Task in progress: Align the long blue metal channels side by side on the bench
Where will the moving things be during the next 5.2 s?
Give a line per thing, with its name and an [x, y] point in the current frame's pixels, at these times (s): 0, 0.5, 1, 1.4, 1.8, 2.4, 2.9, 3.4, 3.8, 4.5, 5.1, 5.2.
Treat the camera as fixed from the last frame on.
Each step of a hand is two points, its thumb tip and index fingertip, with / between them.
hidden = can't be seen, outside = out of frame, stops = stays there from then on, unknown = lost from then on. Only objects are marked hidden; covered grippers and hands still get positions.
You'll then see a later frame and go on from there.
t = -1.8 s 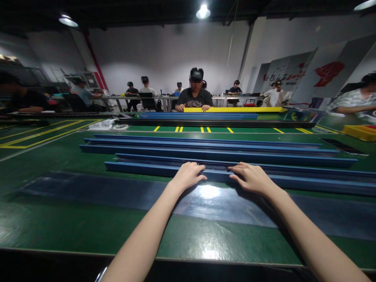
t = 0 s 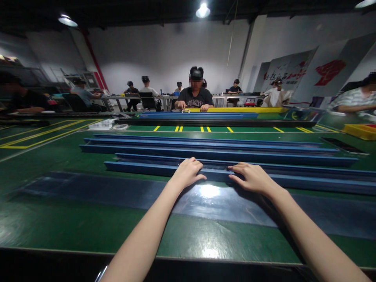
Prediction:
long blue metal channel: [244, 173] [244, 173] [244, 173] [244, 173] [245, 174] [256, 174] [256, 174] [258, 174] [262, 174] stops
right hand: [231, 176]/[227, 169] [228, 175]/[229, 174] [229, 174]/[231, 176] [229, 174]/[232, 176] [230, 173]/[233, 176] [240, 175]/[245, 176] [225, 175]/[230, 175] [230, 174]/[236, 177] [235, 175]/[242, 178] [232, 176]/[229, 170] stops

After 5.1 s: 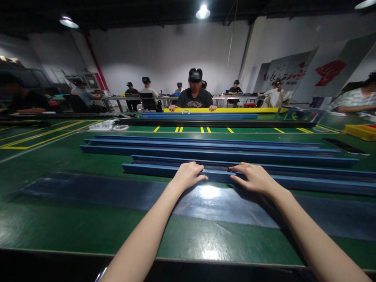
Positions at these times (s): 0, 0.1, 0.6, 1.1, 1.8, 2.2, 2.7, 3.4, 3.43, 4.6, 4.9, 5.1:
right hand: [232, 176]/[229, 170] [231, 176]/[229, 170] [230, 176]/[229, 170] [231, 175]/[228, 170] [230, 176]/[228, 170] [230, 175]/[228, 170] [231, 177]/[230, 175] [232, 176]/[235, 178] [232, 176]/[235, 177] [232, 176]/[240, 177] stops

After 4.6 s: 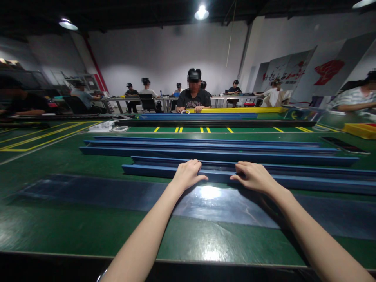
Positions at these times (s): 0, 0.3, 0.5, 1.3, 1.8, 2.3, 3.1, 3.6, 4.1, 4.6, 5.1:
long blue metal channel: [263, 175] [262, 175] [262, 175] [262, 176] [265, 175] [272, 175] [272, 175] [277, 177] stops
right hand: [232, 176]/[240, 177] [232, 176]/[240, 177] [231, 176]/[239, 176] [227, 175]/[230, 177] [234, 176]/[239, 179] [240, 176]/[245, 178] [229, 175]/[233, 176] [237, 176]/[244, 178] [236, 176]/[242, 178] [231, 178]/[231, 174] [230, 178]/[228, 172]

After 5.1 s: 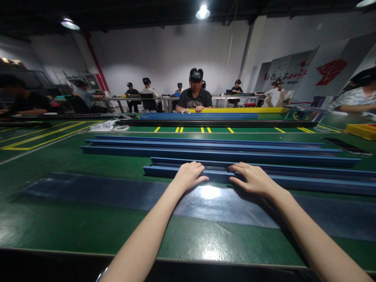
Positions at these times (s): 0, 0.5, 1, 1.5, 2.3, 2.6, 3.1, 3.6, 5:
long blue metal channel: [279, 177] [279, 177] [279, 177] [274, 176] [263, 175] [260, 173] [260, 174] [258, 175] [246, 175]
left hand: [209, 179]/[202, 174] [208, 179]/[200, 172] [206, 178]/[198, 172] [200, 180]/[198, 173] [181, 177]/[180, 170] [177, 175]/[174, 170] [170, 173]/[163, 170] [170, 175]/[161, 172] [161, 179]/[159, 172]
right hand: [231, 178]/[229, 172] [231, 177]/[229, 172] [230, 177]/[227, 172] [226, 176]/[222, 172] [216, 175]/[215, 174] [207, 173]/[209, 174] [199, 173]/[201, 174] [200, 175]/[202, 177] [186, 177]/[193, 178]

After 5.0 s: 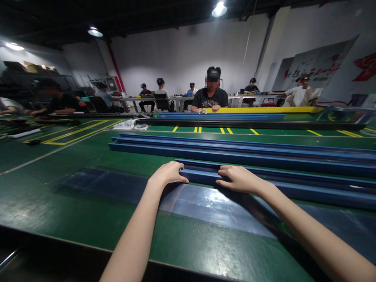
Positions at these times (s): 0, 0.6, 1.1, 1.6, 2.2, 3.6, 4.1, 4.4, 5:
long blue metal channel: [294, 185] [292, 185] [290, 184] [289, 183] [289, 183] [331, 190] [306, 183] [299, 184] [301, 182]
left hand: [187, 182]/[184, 173] [188, 182]/[182, 173] [187, 182]/[182, 173] [186, 180]/[181, 174] [186, 180]/[181, 174] [232, 184]/[226, 180] [203, 174]/[200, 173] [204, 176]/[200, 173] [230, 178]/[226, 176]
right hand: [217, 181]/[223, 183] [208, 180]/[215, 182] [205, 180]/[209, 180] [202, 179]/[206, 180] [197, 179]/[200, 178] [259, 185]/[260, 187] [227, 178]/[228, 178] [243, 179]/[246, 180] [258, 179]/[264, 183]

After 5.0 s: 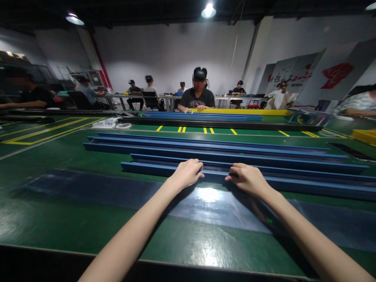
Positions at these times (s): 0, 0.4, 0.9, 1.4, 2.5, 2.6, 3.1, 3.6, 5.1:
long blue metal channel: [258, 176] [245, 174] [240, 174] [234, 173] [228, 172] [227, 172] [224, 170] [223, 167] [216, 157]
left hand: [202, 174]/[199, 173] [176, 170]/[176, 170] [173, 170]/[171, 168] [201, 172]/[197, 169] [195, 173]/[187, 167] [199, 172]/[190, 168] [189, 157]/[184, 163] [186, 156]/[183, 162] [191, 143]/[190, 145]
right hand: [226, 175]/[232, 178] [204, 176]/[207, 174] [230, 174]/[233, 178] [213, 172]/[217, 174] [241, 173]/[243, 176] [240, 172]/[241, 175] [231, 171]/[233, 172] [233, 167]/[238, 169] [225, 146]/[228, 150]

